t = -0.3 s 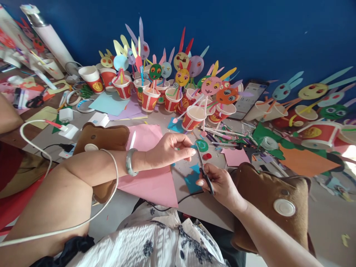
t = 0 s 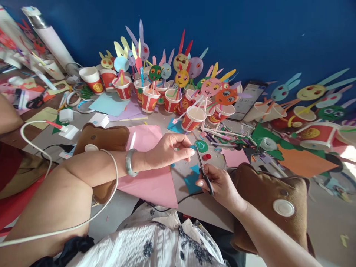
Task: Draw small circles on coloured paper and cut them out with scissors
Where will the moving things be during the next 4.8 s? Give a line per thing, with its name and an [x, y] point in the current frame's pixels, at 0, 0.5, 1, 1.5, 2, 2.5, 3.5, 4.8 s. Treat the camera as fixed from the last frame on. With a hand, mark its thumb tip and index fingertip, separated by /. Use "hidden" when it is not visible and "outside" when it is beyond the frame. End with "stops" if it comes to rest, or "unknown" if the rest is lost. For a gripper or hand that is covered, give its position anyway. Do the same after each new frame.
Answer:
left hand: [195, 151]/[189, 154] [191, 144]/[187, 151] [197, 150]/[190, 151] [196, 152]/[189, 153] [194, 152]/[187, 153] [192, 150]/[187, 151] [195, 152]/[189, 153] [192, 139]/[189, 149]

